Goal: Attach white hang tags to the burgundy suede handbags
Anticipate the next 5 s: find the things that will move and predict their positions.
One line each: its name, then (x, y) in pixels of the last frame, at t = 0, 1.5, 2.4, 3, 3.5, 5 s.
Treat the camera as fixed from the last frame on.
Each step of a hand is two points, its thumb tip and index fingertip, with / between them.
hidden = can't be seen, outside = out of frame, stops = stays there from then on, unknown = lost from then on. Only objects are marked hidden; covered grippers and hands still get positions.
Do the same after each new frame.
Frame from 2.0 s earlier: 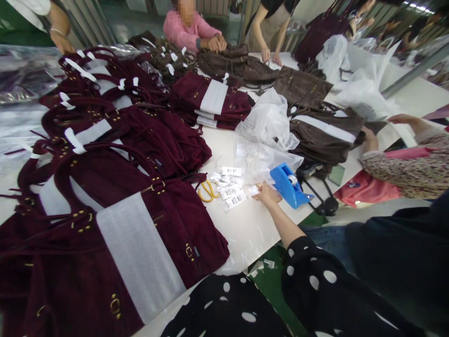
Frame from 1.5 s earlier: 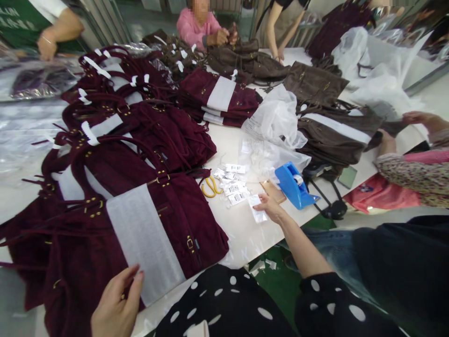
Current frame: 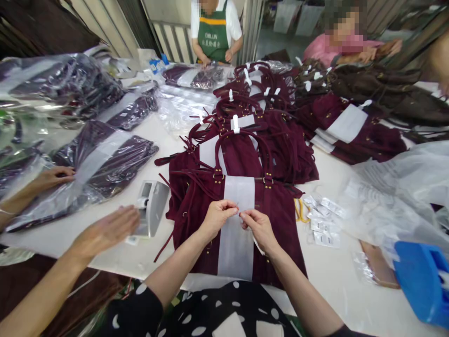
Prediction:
white hang tag: (257, 243) (224, 198) (220, 199) (219, 199) (218, 198) (217, 192)
left hand: (237, 208)/(237, 208) (214, 176)/(216, 177) (201, 173)/(203, 175) stops
right hand: (243, 214)/(242, 219) (218, 179)/(221, 182) (221, 183)/(220, 178) (212, 171)/(210, 174) (211, 171)/(209, 173) (219, 196)/(227, 189)

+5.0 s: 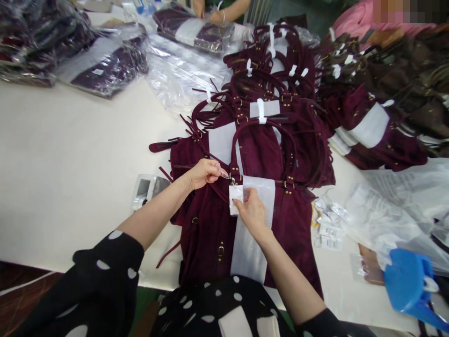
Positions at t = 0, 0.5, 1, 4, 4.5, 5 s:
white hang tag: (236, 198) (233, 195) (226, 193) (350, 99) (364, 106) (364, 106)
burgundy suede handbag with white band: (247, 231) (247, 231) (247, 231) outside (376, 128) (402, 123)
left hand: (222, 177)/(219, 175) (221, 178)/(220, 174) (217, 215)/(222, 203) unknown
right hand: (237, 201)/(245, 192) (235, 201)/(234, 197) (225, 195)/(231, 193) outside (397, 139)/(407, 135) (356, 147)/(343, 149)

